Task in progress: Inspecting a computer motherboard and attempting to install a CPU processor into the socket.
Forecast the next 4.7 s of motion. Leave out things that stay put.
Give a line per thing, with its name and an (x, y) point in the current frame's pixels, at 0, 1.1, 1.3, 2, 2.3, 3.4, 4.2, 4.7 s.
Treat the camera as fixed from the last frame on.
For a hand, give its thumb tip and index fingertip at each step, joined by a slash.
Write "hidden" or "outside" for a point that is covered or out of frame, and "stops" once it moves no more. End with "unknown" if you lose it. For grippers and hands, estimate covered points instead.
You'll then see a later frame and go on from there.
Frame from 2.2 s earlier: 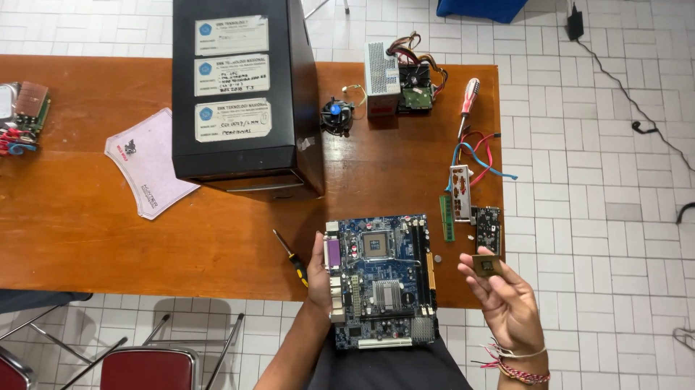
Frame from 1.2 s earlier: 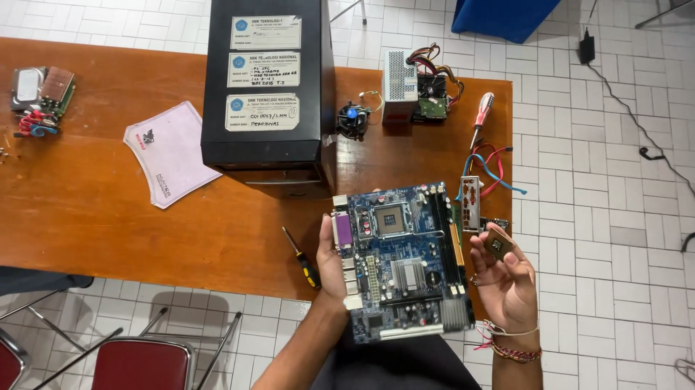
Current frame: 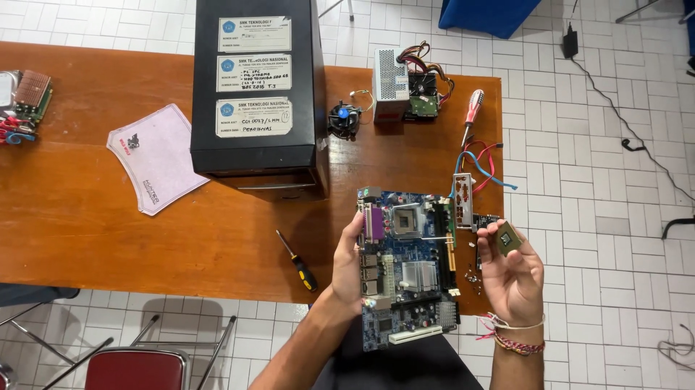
blue computer motherboard: (407, 269) (422, 254) (422, 257) (420, 265) (418, 270) (430, 286) (408, 259) (391, 257)
small square CPU chip: (507, 238) (489, 226) (488, 230) (476, 237) (472, 238) (504, 226) (505, 225) (490, 216)
left hand: (360, 211)/(408, 219) (407, 221)/(393, 220) (403, 223)/(393, 227) (394, 231)/(392, 226) (397, 229)/(390, 229) (418, 239)/(409, 223) (419, 229)/(399, 201) (403, 228)/(382, 199)
right hand: (513, 252)/(501, 225) (486, 243)/(494, 215) (485, 246)/(491, 219) (474, 251)/(479, 226) (470, 252)/(475, 229) (495, 244)/(504, 218) (499, 240)/(507, 211) (499, 230)/(484, 201)

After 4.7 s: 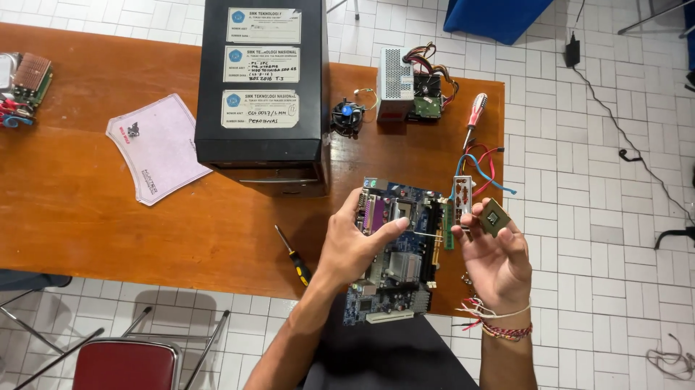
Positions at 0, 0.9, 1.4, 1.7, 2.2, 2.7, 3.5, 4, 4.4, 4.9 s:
blue computer motherboard: (395, 255) (416, 249) (430, 264) (432, 263) (441, 264) (438, 263) (440, 262) stops
small square CPU chip: (493, 218) (466, 204) (451, 204) (443, 210) (439, 215) (440, 215) (442, 214) stops
left hand: (408, 226)/(387, 197) (390, 199)/(383, 201) (422, 201)/(407, 211) (431, 199)/(411, 209) (446, 208)/(423, 211) (442, 216)/(422, 205) stops
right hand: (502, 232)/(488, 203) (455, 219)/(470, 189) (449, 220)/(449, 192) (442, 226)/(440, 199) (438, 230)/(436, 202) (439, 231)/(436, 202) (442, 229)/(440, 200) (443, 229)/(442, 202) (445, 231)/(441, 204) (447, 231)/(440, 208)

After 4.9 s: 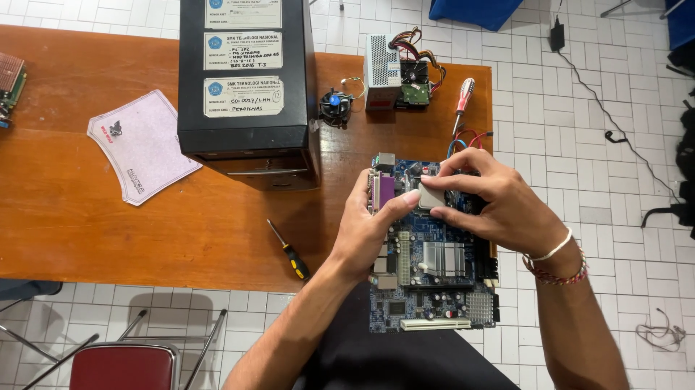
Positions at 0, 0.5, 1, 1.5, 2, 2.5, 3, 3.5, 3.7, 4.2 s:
blue computer motherboard: (431, 244) (433, 245) (436, 247) (436, 247) (434, 245) (434, 245) (431, 245) (434, 257) stops
left hand: (427, 196)/(409, 181) (416, 196)/(405, 180) (418, 198)/(407, 182) (417, 200)/(405, 185) (414, 197)/(403, 184) (413, 197)/(402, 183) (403, 199)/(396, 182) (403, 209)/(398, 191) (403, 211)/(397, 189) (401, 217)/(392, 192)
right hand: (434, 212)/(426, 189) (439, 217)/(425, 183) (443, 217)/(427, 185) (440, 219)/(432, 195) (442, 217)/(432, 199) (443, 217)/(428, 200) (440, 232)/(437, 191) (451, 233)/(443, 220) (453, 232)/(445, 215) (464, 226)/(475, 182)

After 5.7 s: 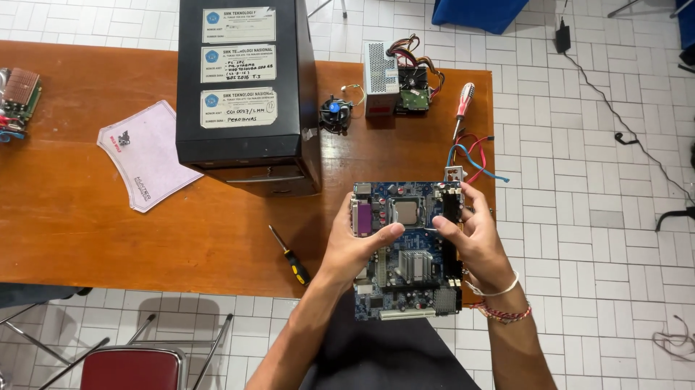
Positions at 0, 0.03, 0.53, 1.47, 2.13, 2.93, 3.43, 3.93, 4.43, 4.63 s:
left hand: (407, 224)/(384, 197) (407, 224)/(383, 197) (400, 229)/(376, 203) (387, 223)/(372, 205) (382, 218)/(373, 207) (387, 219)/(378, 207) (395, 224)/(376, 206) (409, 242)/(383, 205) (402, 243)/(365, 193) (402, 243)/(365, 189)
right hand: (435, 219)/(459, 183) (435, 220)/(459, 183) (420, 229)/(452, 188) (425, 232)/(449, 215) (419, 241)/(428, 238) (406, 240)/(413, 241) (414, 242)/(436, 232) (412, 240)/(440, 208) (408, 240)/(440, 217) (407, 239)/(439, 218)

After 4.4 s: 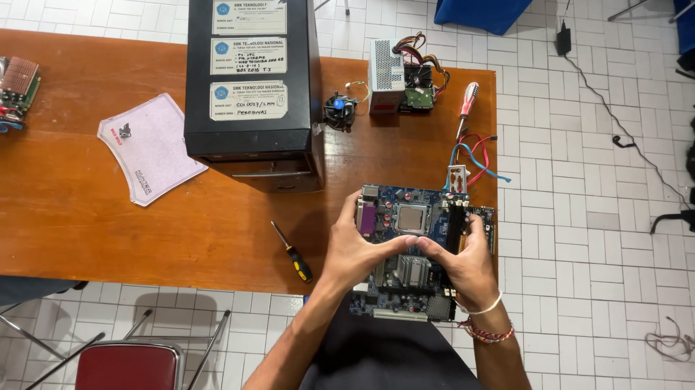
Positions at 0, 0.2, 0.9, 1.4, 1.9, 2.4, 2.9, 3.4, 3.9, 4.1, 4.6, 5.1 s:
blue computer motherboard: (409, 255) (408, 252) (410, 251) (409, 255) (409, 255) (405, 251) (402, 250) (401, 246) (397, 249) (396, 248) (393, 251) (390, 236)
small square CPU chip: (410, 218) (410, 215) (413, 216) (411, 219) (410, 219) (407, 216) (404, 215) (403, 212) (398, 215) (398, 214) (396, 217) (397, 203)
left hand: (412, 238)/(374, 188) (411, 239)/(374, 184) (410, 235)/(380, 184) (404, 236)/(381, 189) (401, 238)/(378, 189) (399, 237)/(375, 185) (390, 238)/(371, 185) (392, 229)/(370, 182) (389, 226)/(363, 188) (388, 226)/(363, 186) (388, 224)/(363, 188) (356, 220)/(359, 195)
right hand: (415, 236)/(447, 214) (415, 234)/(447, 214) (420, 228)/(449, 214) (411, 232)/(446, 217) (410, 232)/(447, 218) (408, 231)/(446, 215) (411, 235)/(448, 216) (411, 222)/(442, 209) (426, 219)/(435, 213) (430, 220)/(445, 205) (432, 217)/(439, 197) (426, 227)/(449, 187)

